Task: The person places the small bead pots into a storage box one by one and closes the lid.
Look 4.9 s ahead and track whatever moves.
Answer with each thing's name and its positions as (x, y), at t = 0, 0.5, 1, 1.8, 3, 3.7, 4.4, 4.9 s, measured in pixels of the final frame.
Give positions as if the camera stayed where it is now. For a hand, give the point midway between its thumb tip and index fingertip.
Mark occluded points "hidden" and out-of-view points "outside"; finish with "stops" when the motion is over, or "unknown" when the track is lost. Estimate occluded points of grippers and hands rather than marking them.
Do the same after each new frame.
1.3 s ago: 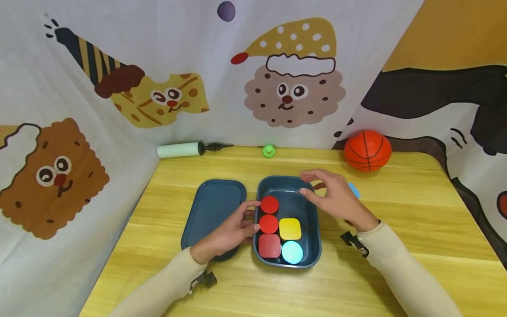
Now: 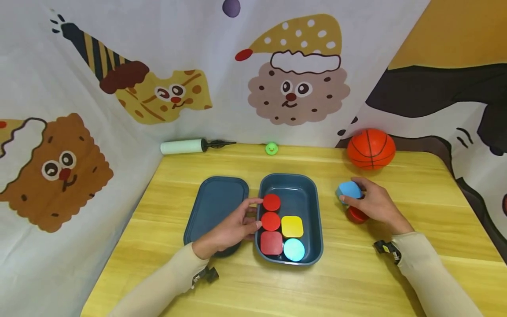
blue square bead pot: (349, 192) (350, 189) (345, 178) (303, 186) (290, 206) stops
right hand: (349, 188) (349, 186) (346, 176) (304, 187) (289, 208) (297, 198) (337, 184) (360, 191)

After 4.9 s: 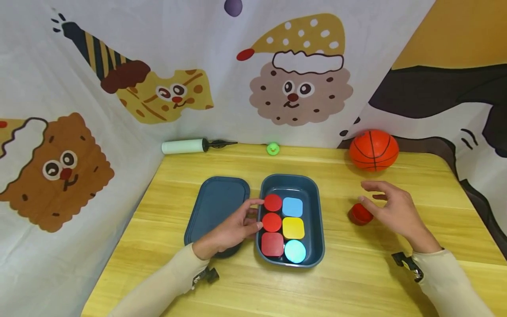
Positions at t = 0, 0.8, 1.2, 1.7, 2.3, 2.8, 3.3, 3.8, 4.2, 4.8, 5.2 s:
red round bead pot: (360, 214) (362, 214) (361, 212) (358, 204) (338, 192) (316, 188) (293, 185) (283, 187) stops
right hand: (362, 192) (363, 211) (363, 212) (359, 203) (340, 192) (317, 187) (294, 186) (285, 187) (283, 192) (285, 193) (279, 199)

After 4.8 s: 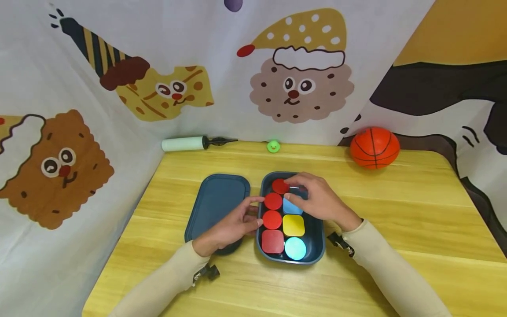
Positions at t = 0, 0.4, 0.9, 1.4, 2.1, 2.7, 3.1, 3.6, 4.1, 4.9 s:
dark blue storage box lid: (218, 210) (218, 210) (218, 210) (218, 210) (219, 214) (208, 209) (209, 205) (233, 203) (260, 202) (289, 175)
left hand: (265, 210) (258, 210) (229, 212) (195, 207) (192, 209) (179, 211) (178, 209) (200, 207) (225, 205) (251, 188)
right hand: (286, 191) (279, 197) (247, 222) (214, 225) (229, 218) (229, 216) (236, 208) (268, 195) (297, 182) (330, 182)

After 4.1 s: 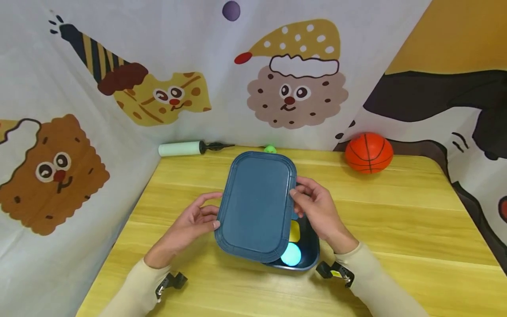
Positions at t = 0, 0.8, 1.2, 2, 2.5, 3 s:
dark blue storage box lid: (257, 206) (286, 179) (288, 190) (289, 205) (287, 217) (285, 219)
left hand: (222, 210) (248, 192) (252, 186) (254, 179) (257, 190) (260, 195)
right hand: (293, 186) (326, 186) (329, 193) (330, 199) (319, 210) (314, 212)

